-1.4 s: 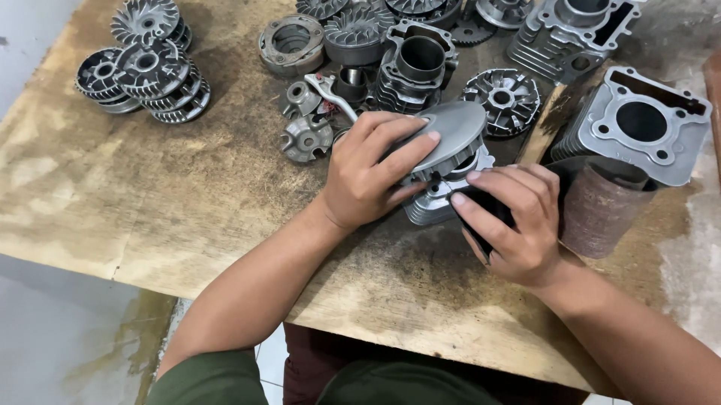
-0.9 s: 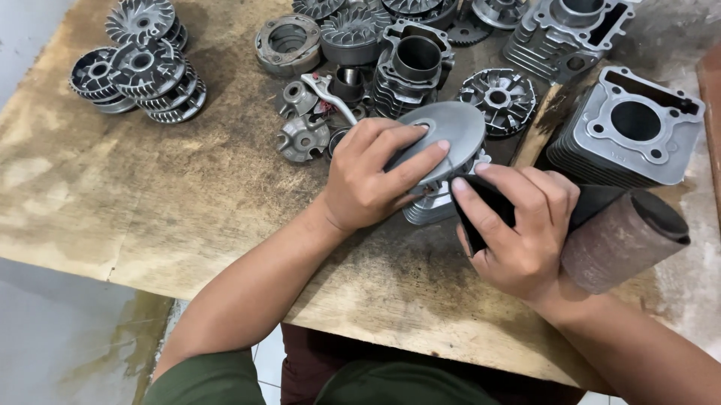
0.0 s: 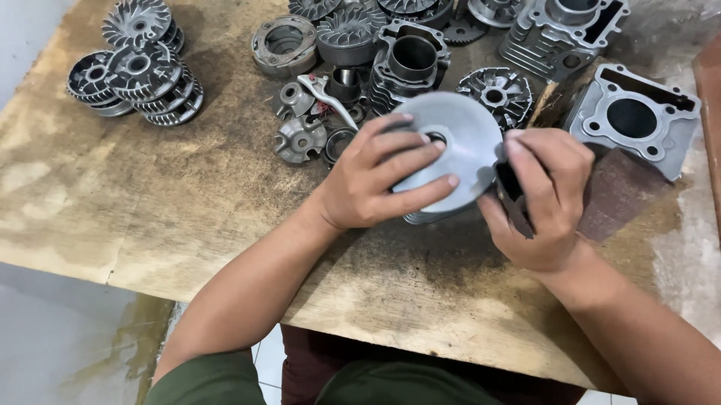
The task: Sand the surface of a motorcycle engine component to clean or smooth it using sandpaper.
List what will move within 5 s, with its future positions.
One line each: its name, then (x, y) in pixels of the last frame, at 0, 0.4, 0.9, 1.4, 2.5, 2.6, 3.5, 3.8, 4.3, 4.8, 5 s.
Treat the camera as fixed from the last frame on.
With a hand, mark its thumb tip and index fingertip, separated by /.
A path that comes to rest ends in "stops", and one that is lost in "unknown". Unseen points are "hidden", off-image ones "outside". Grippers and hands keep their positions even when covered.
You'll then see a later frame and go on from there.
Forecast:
gray metal pulley disc: (439, 151) (456, 173) (462, 170) (451, 144) (448, 152) (455, 164) (444, 179) (442, 169) (443, 189) (440, 178) (443, 175)
rolled sheet of sandpaper: (586, 197) (597, 183) (570, 202) (633, 129) (579, 149) (582, 162) (585, 119) (580, 150) (594, 127) (550, 167) (563, 159)
left hand: (445, 183)/(455, 178) (440, 186)/(428, 141) (407, 194)/(461, 112) (417, 179)/(435, 100) (390, 160)/(435, 132) (401, 174)/(452, 138) (445, 241)/(478, 128) (443, 228)/(467, 121) (441, 248)/(473, 139) (438, 238)/(467, 133) (443, 240)/(466, 125)
right hand: (478, 175)/(506, 144) (497, 188)/(525, 188) (511, 181)/(578, 150) (525, 155)/(526, 159) (492, 184)/(515, 173) (492, 182)/(529, 179) (479, 195)/(476, 187) (455, 202)/(448, 208) (490, 192)/(490, 183) (448, 215)/(452, 219) (444, 215)/(447, 216)

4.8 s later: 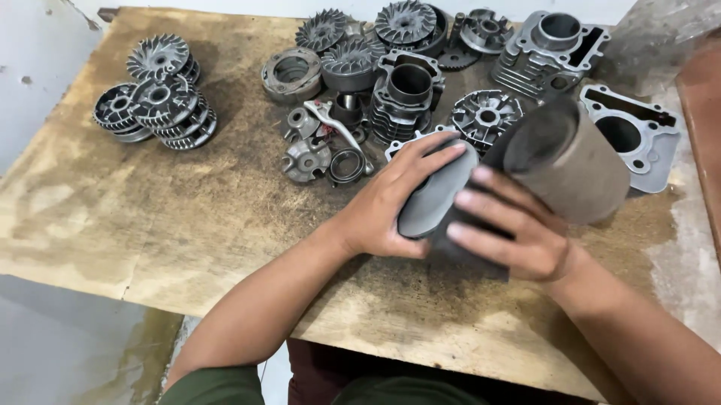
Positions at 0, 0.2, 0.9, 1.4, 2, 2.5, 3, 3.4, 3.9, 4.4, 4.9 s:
gray metal pulley disc: (437, 191) (440, 188) (455, 192) (466, 182) (427, 153) (416, 209) (383, 259) (371, 235) (378, 105) (407, 115) (425, 101)
rolled sheet of sandpaper: (539, 180) (550, 172) (566, 155) (558, 177) (538, 176) (542, 190) (472, 267) (458, 203) (445, 31) (477, 72) (517, 63)
left hand: (437, 248)/(460, 150) (442, 250)/(459, 143) (459, 262)/(468, 142) (448, 244)/(471, 151) (393, 180)/(393, 88) (396, 164)/(435, 182) (395, 249)/(403, 210) (382, 222)/(391, 189) (394, 163)/(378, 58) (404, 161)/(423, 68) (437, 167)/(452, 41)
right hand: (447, 227)/(450, 230) (443, 227)/(445, 227) (487, 199)/(489, 188) (514, 175)/(527, 142) (491, 183)/(492, 161) (470, 251)/(462, 233) (421, 327)/(389, 314) (424, 294)/(385, 265) (398, 104)/(382, 97) (419, 166)/(401, 148) (453, 140)/(432, 125)

